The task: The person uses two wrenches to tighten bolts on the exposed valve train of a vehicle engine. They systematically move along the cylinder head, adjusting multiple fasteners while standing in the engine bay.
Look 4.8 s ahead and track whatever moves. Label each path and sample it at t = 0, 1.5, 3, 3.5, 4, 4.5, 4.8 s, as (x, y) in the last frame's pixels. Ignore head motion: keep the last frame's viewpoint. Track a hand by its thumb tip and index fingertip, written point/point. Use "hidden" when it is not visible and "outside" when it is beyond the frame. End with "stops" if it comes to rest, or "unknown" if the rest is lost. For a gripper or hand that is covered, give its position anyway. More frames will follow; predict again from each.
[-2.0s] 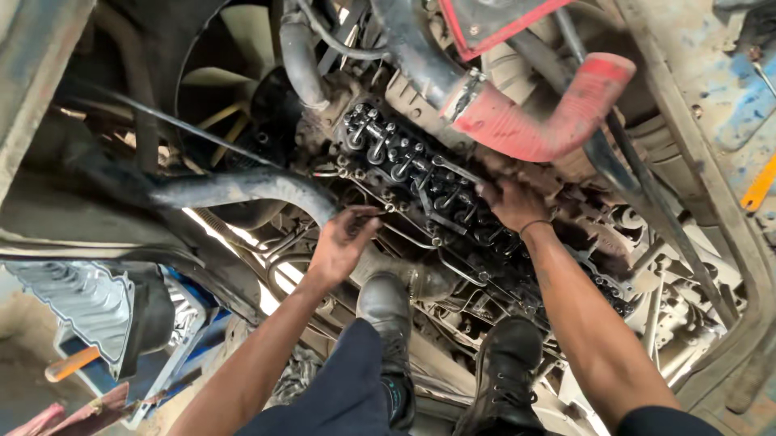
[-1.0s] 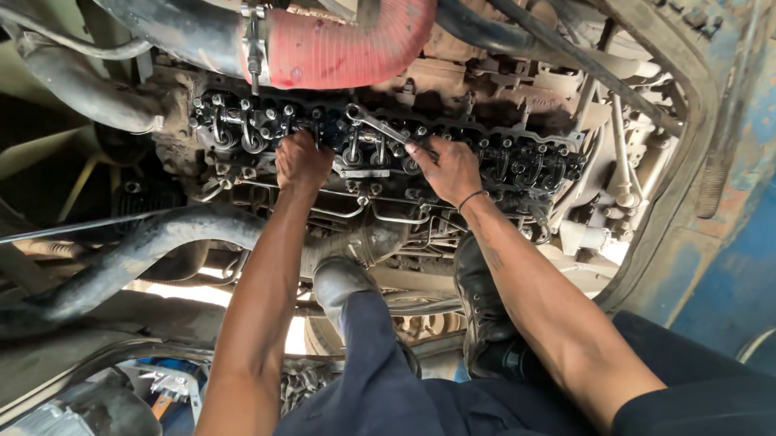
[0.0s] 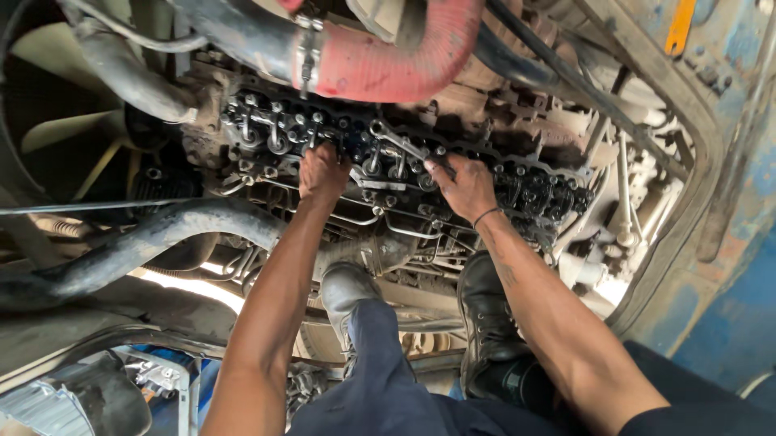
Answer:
silver double-ended ring wrench: (429, 160) (256, 263) (260, 266) (261, 264) stops
thin metal feeler gauge: (364, 183) (382, 171) (372, 170) (367, 170) stops
left hand: (352, 156)/(331, 154) (245, 249)/(264, 254) (249, 249)/(265, 254) (250, 248)/(267, 254) stops
right hand: (429, 163)/(441, 176) (399, 181)/(395, 168) (388, 184)/(388, 166) (383, 188)/(385, 170) (366, 188)/(367, 161) (360, 181)/(369, 173) (362, 182)/(370, 173)

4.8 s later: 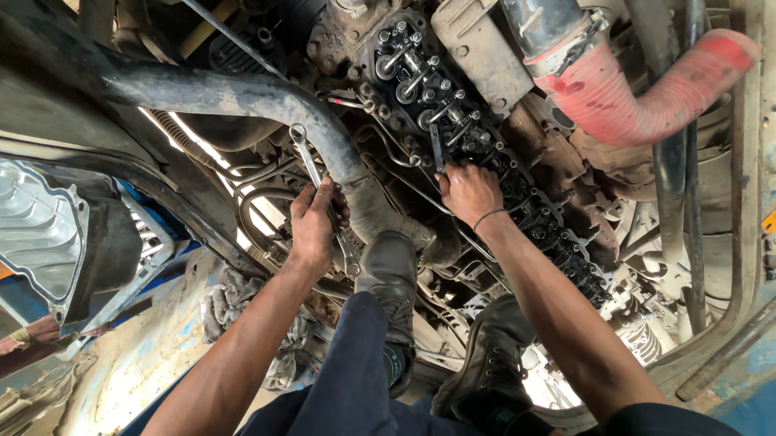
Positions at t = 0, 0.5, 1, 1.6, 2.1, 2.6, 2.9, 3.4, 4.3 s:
silver double-ended ring wrench: (325, 201) (326, 202) (327, 202) (330, 204) (329, 209) (350, 195) (348, 198) (349, 205) (407, 190)
left hand: (326, 179)/(335, 193) (327, 180)/(336, 194) (327, 181)/(337, 194) (330, 182)/(340, 195) (330, 187)/(340, 199) (352, 173)/(361, 187) (351, 177)/(360, 190) (352, 181)/(360, 196) (406, 169)/(415, 175)
right hand: (441, 177)/(449, 173) (439, 176)/(448, 173) (439, 176)/(448, 173) (435, 173)/(446, 173) (443, 170)/(452, 163) (440, 165)/(448, 165) (440, 166)/(448, 164) (438, 167)/(446, 164) (441, 179)/(431, 173)

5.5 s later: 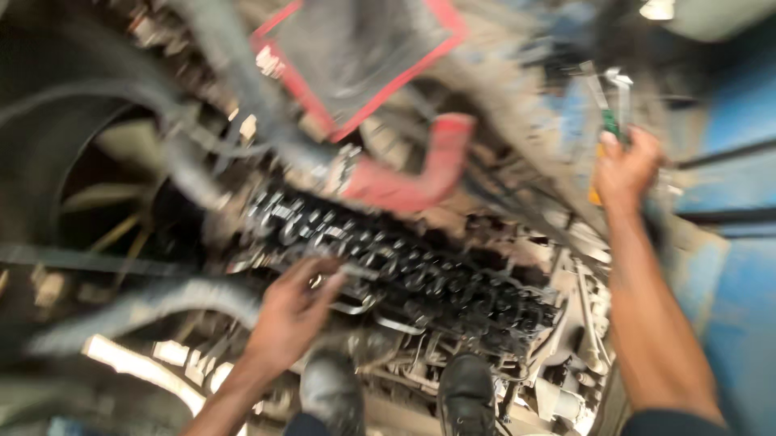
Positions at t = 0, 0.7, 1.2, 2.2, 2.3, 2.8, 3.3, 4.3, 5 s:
silver double-ended ring wrench: (626, 127) (385, 291) (403, 280) (404, 278) (403, 278) (404, 272) (403, 271) (385, 215) (386, 213)
green-handled screwdriver: (606, 114) (276, 230) (300, 200) (304, 199) (310, 200) (329, 208) (328, 208) (322, 199) (327, 193)
left hand: (339, 278)/(337, 258) (295, 233)/(292, 226) (312, 201)/(300, 194) (314, 201)/(303, 190) (320, 203)/(311, 194) (335, 214)/(330, 207) (335, 211)/(327, 205) (327, 204)/(321, 194) (331, 198)/(323, 185)
right hand: (608, 134)/(624, 127) (369, 301)/(375, 299) (387, 285)/(395, 286) (388, 283)/(399, 282) (388, 282)/(399, 282) (391, 277)/(400, 275) (390, 273)/(403, 278) (374, 212)/(383, 213) (374, 210)/(387, 215)

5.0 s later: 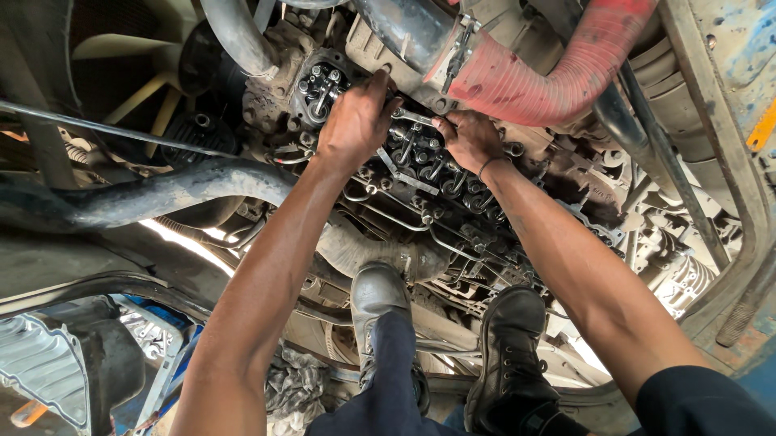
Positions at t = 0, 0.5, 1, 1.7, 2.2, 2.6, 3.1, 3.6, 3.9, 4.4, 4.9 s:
silver double-ended ring wrench: (446, 126) (446, 125) (447, 126) (426, 154) stops
right hand: (434, 121)/(445, 128) (435, 122)/(445, 127) (433, 122)/(443, 125) (424, 149)/(434, 152) (418, 167)/(435, 150) (411, 175)/(418, 172) (401, 191)/(406, 186) (397, 189)/(399, 179) (398, 189)/(403, 182) (400, 187)/(405, 179) (421, 158)/(430, 145)

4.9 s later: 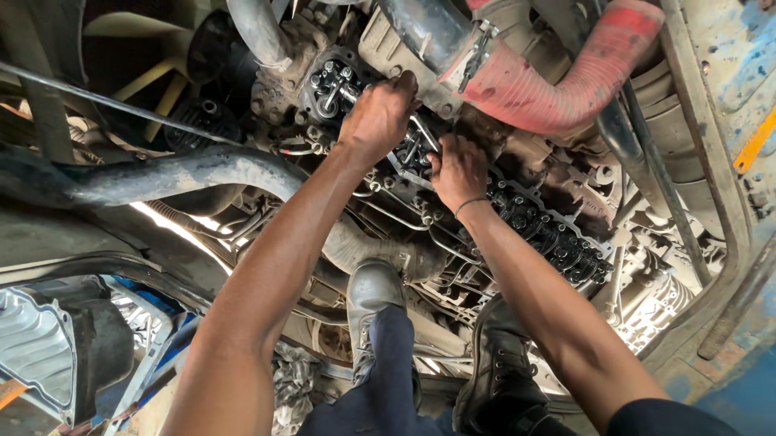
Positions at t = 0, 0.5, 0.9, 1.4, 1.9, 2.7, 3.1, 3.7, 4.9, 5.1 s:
silver double-ended ring wrench: (440, 151) (438, 151) (442, 144) (455, 126) (455, 128) (455, 130) (458, 129) (434, 158) (450, 148) (452, 151)
left hand: (409, 99)/(408, 87) (413, 98)/(408, 83) (409, 97)/(407, 82) (407, 96)/(405, 84) (401, 99)/(406, 90) (388, 100)/(405, 98) (390, 99)/(407, 101) (399, 99)/(407, 100) (405, 100)/(408, 96) (394, 105)/(405, 95)
right hand: (431, 155)/(442, 142) (434, 152)/(429, 132) (442, 145)/(434, 125) (453, 135)/(440, 116) (451, 135)/(438, 115) (451, 136)/(439, 118) (453, 133)/(442, 119) (432, 158)/(426, 142) (448, 159)/(449, 143) (447, 169)/(456, 148)

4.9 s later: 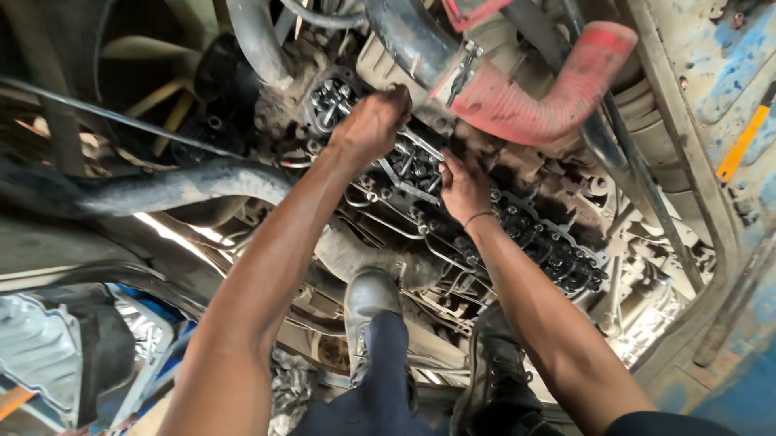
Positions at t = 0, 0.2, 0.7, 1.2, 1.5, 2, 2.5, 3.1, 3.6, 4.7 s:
silver double-ended ring wrench: (444, 159) (446, 161) (439, 162) (439, 162) (439, 162) (439, 162) (443, 161) (442, 166) (433, 173) (444, 158)
right hand: (442, 169)/(442, 153) (442, 178)/(450, 158) (414, 192)/(420, 183) (402, 200)/(407, 194) (398, 197)/(403, 192) (397, 200)/(403, 188) (452, 165)/(464, 165) (449, 168)/(462, 184) (443, 177)/(451, 196) (453, 160)/(468, 173)

